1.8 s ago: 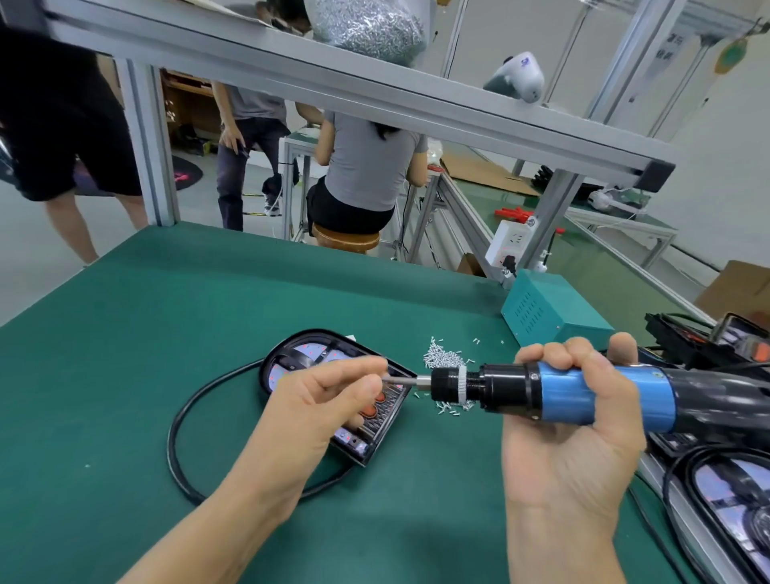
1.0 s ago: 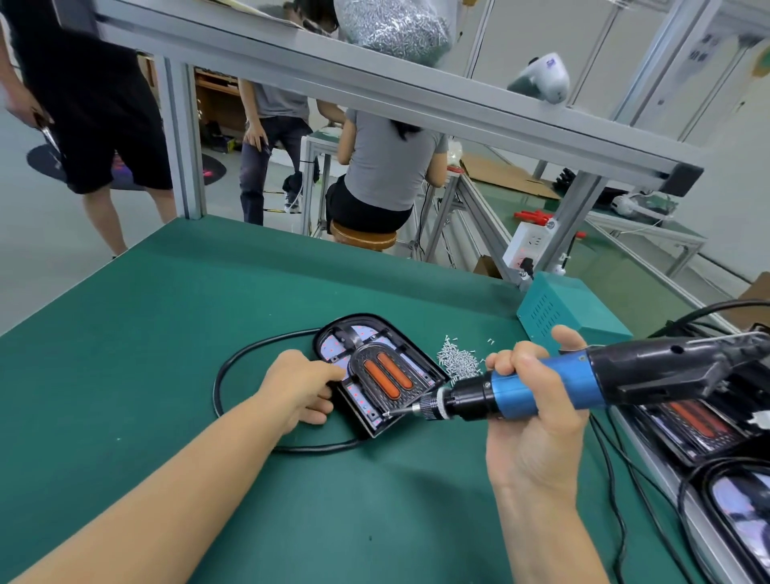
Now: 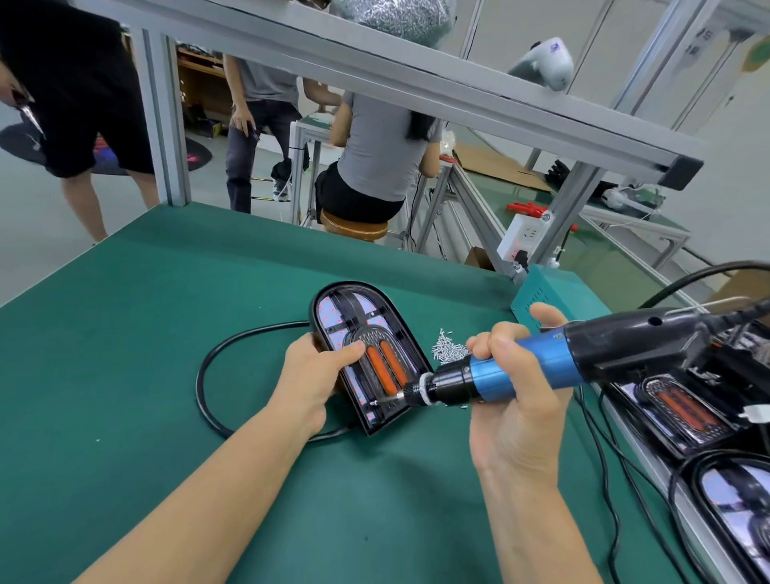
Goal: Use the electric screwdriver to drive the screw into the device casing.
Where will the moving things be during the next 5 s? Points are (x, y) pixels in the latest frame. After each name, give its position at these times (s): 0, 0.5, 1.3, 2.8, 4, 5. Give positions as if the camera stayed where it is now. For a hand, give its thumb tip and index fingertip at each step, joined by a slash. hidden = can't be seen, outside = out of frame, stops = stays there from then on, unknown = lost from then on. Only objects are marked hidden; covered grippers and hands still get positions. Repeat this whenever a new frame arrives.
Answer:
blue and black electric screwdriver: (529, 365) (509, 362) (480, 360) (472, 344) (481, 354) (480, 352)
black lamp casing with orange strips and cable: (371, 353) (364, 357) (362, 356) (357, 355) stops
left hand: (363, 348)/(355, 334) (355, 350)/(349, 336) (358, 352)/(349, 338) (349, 352)/(343, 341) (349, 351)/(341, 348) (351, 349)/(344, 342)
right hand: (488, 339)/(531, 308) (468, 342)/(506, 309) (427, 352)/(463, 305) (414, 339)/(441, 299) (424, 341)/(454, 325) (422, 347)/(454, 314)

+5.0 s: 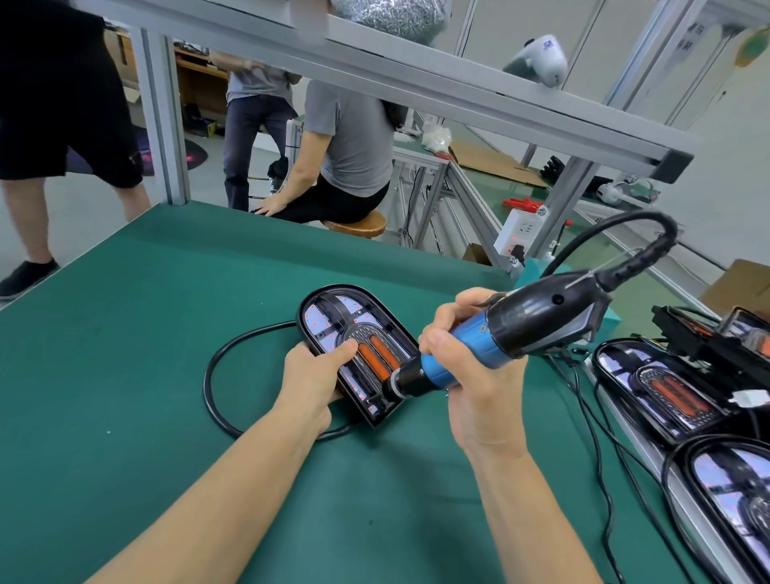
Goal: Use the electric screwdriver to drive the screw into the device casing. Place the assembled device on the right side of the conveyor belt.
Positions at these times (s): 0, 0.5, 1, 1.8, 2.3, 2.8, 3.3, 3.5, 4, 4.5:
blue and black electric screwdriver: (481, 340) (467, 348) (466, 351) (460, 335) (473, 334) (590, 321) (569, 398) (566, 412) (550, 407) (550, 407)
black lamp casing with orange strips and cable: (359, 348) (360, 347) (358, 349) (354, 349) (361, 348) (363, 351) (371, 353) (376, 354) (367, 354) (356, 352)
left hand: (354, 342)/(348, 335) (356, 341)/(352, 333) (355, 344)/(352, 336) (350, 344)/(345, 337) (357, 341)/(353, 333) (352, 345)/(350, 335) (357, 348)/(360, 343) (360, 346)/(355, 341) (297, 317)/(269, 300) (259, 338)/(262, 338)
right hand: (426, 335)/(456, 303) (413, 353)/(439, 329) (414, 356)/(436, 328) (407, 342)/(430, 298) (420, 338)/(439, 323) (543, 286)/(573, 278) (532, 372)/(578, 379) (536, 380)/(575, 389) (416, 322)/(443, 339) (363, 359)/(376, 354)

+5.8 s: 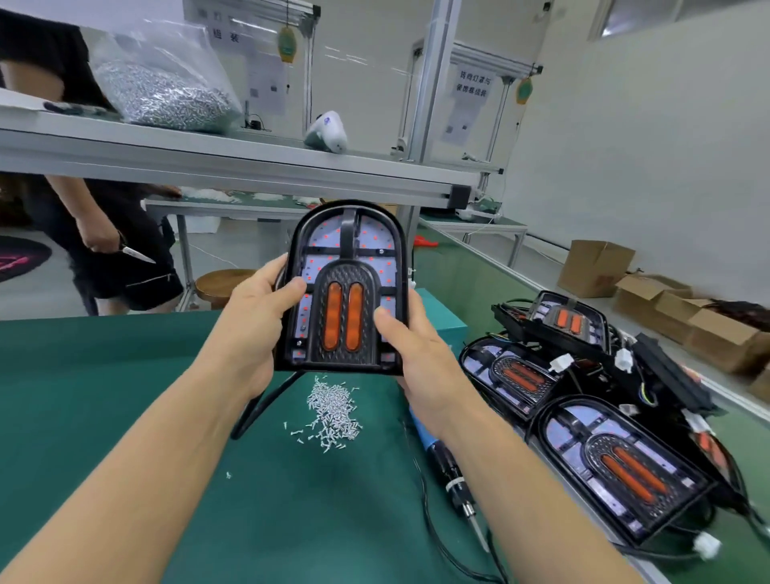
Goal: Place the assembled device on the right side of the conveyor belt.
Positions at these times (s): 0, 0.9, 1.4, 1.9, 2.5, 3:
black lamp casing with orange strips and cable: (345, 289) (625, 271) (626, 310) (611, 332) (584, 383) (587, 380)
left hand: (302, 279)/(322, 255) (591, 257)/(589, 252) (604, 281)/(602, 227) (553, 287)/(522, 262) (562, 334)/(561, 302) (555, 419)/(556, 358)
right hand: (372, 312)/(379, 274) (663, 280)/(658, 265) (676, 318)/(680, 304) (654, 334)/(644, 326) (642, 350)/(631, 334) (634, 359)/(624, 324)

